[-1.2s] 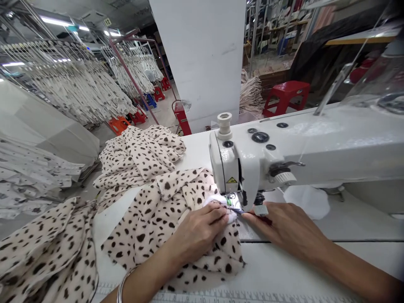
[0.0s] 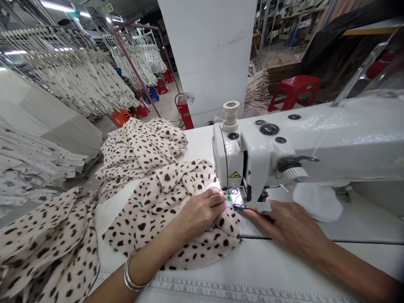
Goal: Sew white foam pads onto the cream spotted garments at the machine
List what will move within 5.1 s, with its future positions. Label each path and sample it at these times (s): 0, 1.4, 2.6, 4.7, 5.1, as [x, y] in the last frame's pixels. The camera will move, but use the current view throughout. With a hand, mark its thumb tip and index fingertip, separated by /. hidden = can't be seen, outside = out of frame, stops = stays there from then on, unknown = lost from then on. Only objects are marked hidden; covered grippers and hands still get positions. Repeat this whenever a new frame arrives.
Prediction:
cream spotted garment: [169, 212] [158, 214] [163, 272] [185, 258] [184, 249]
white-rimmed foam pad: [216, 192] hidden [207, 256] hidden [191, 170]
red thread snips: [254, 211] [264, 192] [284, 200] stops
left hand: [227, 208]/[226, 207] [216, 202]/[223, 205] [190, 246]/[177, 253] [213, 205]/[219, 197] [217, 193]/[215, 195]
right hand: [246, 210]/[274, 228] [269, 193]/[264, 187] [232, 262]/[222, 271] outside/[223, 281] [229, 281]/[229, 246]

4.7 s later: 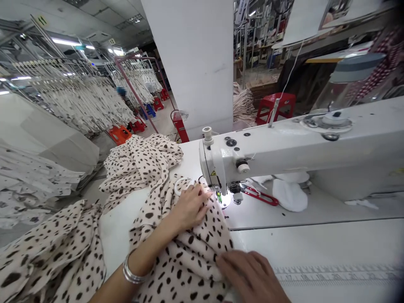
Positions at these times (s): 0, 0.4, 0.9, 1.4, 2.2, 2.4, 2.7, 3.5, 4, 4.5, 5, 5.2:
white-rimmed foam pad: hidden hidden hidden [287, 193] [218, 209] [214, 212] [214, 216] stops
left hand: [207, 204]/[211, 197] [209, 194]/[208, 196] [200, 193]/[203, 187] [213, 217]/[214, 219] [219, 208]/[215, 205] [214, 213]/[211, 211] [214, 210]/[211, 210] [214, 211]/[212, 217] [216, 213]/[215, 216] [217, 211]/[215, 216] [216, 214]/[211, 219] [213, 211]/[212, 207]
right hand: [220, 298]/[215, 262] [219, 259]/[219, 234] [254, 182]/[255, 180] [272, 169]/[277, 180] [228, 211]/[228, 208] [232, 226]/[227, 223] [227, 250]/[223, 250] [229, 248]/[223, 250] [228, 250]/[223, 251] [228, 251]/[228, 256] [229, 245]/[223, 244] [227, 246]/[222, 245]

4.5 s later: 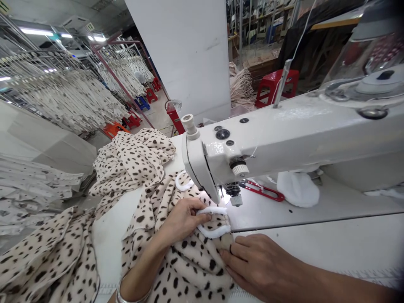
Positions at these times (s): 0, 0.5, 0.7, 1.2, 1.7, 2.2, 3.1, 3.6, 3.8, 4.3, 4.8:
cream spotted garment: [182, 255] [179, 258] [178, 261] [163, 238] [162, 241] [162, 242] [168, 256] [168, 256] [169, 255] [169, 260] [169, 262]
white-rimmed foam pad: [213, 221] [213, 223] [212, 222] [217, 224] [217, 224] [215, 216] [215, 212] [215, 208] [216, 208] [216, 208] [212, 204]
red thread snips: [264, 191] [264, 191] [264, 191] [264, 191] [254, 189] [260, 186] [237, 210] [235, 207] stops
left hand: [213, 215]/[213, 219] [213, 217]/[208, 222] [209, 215]/[209, 210] [213, 230]/[223, 222] [220, 237]/[220, 226] [215, 225]/[217, 218] [214, 219]/[217, 211] [212, 214]/[216, 209] [213, 214]/[217, 208] [212, 213]/[217, 206] [206, 218]/[221, 214]
right hand: [228, 263]/[228, 267] [229, 256]/[222, 255] [227, 258]/[221, 256] [227, 260]/[218, 258] [261, 207]/[248, 195] [263, 191]/[260, 190] [230, 209]/[243, 214] [228, 206]/[242, 209] [229, 203]/[248, 212] [230, 201]/[249, 212] [230, 203]/[244, 212]

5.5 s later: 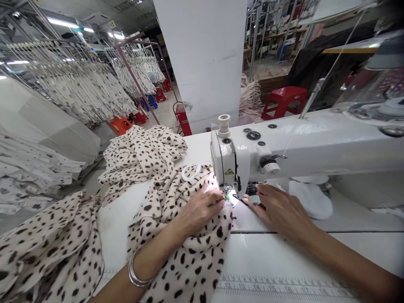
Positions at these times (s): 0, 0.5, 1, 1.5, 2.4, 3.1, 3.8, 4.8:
cream spotted garment: [183, 240] [183, 237] [182, 243] [187, 237] [185, 239] [184, 240] [172, 271] outside
white-rimmed foam pad: [191, 173] [191, 173] [191, 173] [191, 173] [191, 173] [191, 173] [169, 219] hidden
white-rimmed foam pad: [216, 194] hidden hidden hidden hidden hidden [208, 235] hidden
red thread snips: [247, 204] [246, 204] [277, 203] [277, 203] [277, 203] [250, 203] [292, 193] [292, 193]
left hand: [220, 206]/[225, 204] [223, 204]/[226, 204] [222, 206]/[224, 207] [212, 198]/[225, 202] [211, 193]/[223, 200] [208, 199]/[223, 199] [183, 201]/[181, 183] [232, 216]/[222, 225]
right hand: [248, 198]/[259, 208] [242, 200]/[255, 208] [232, 255]/[220, 240] [232, 270]/[220, 254] [231, 271]/[218, 256] [250, 212]/[251, 217] [213, 238]/[228, 235] [194, 292]/[198, 248]

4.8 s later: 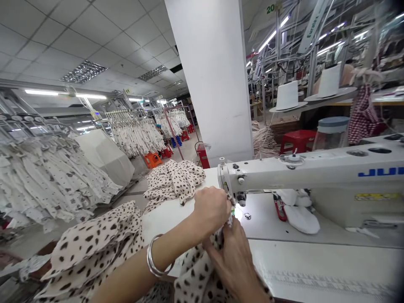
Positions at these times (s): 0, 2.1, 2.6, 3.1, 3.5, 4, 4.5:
cream spotted garment: [202, 269] [95, 254] [95, 234] stops
cream spotted garment: [177, 178] [177, 178] [180, 183] [186, 205] [218, 235] [225, 251] [224, 244]
left hand: [226, 200]/[222, 207] [64, 245]/[64, 237] [168, 197]/[167, 198] [201, 227]/[202, 234] [210, 236]/[216, 222] [205, 226]/[203, 209] [195, 237]/[207, 234]

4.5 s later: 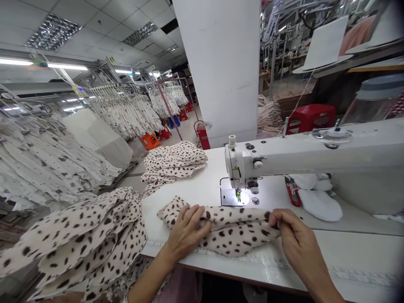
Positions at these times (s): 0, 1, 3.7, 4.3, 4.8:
cream spotted garment: [227, 229] [202, 212] [202, 204] stops
white-rimmed foam pad: [307, 181] [307, 181] [260, 215] [256, 217] [256, 217]
white oval foam pad: [321, 205] [321, 205] [293, 204] [262, 218] [261, 218]
left hand: [197, 225]/[210, 223] [224, 192]/[228, 190] [249, 195]/[272, 205] [262, 203]/[270, 207] [256, 199]/[272, 210]
right hand: [277, 220]/[271, 224] [237, 249]/[229, 228] [298, 206]/[301, 217] [261, 222]/[267, 238] [259, 219]/[272, 242]

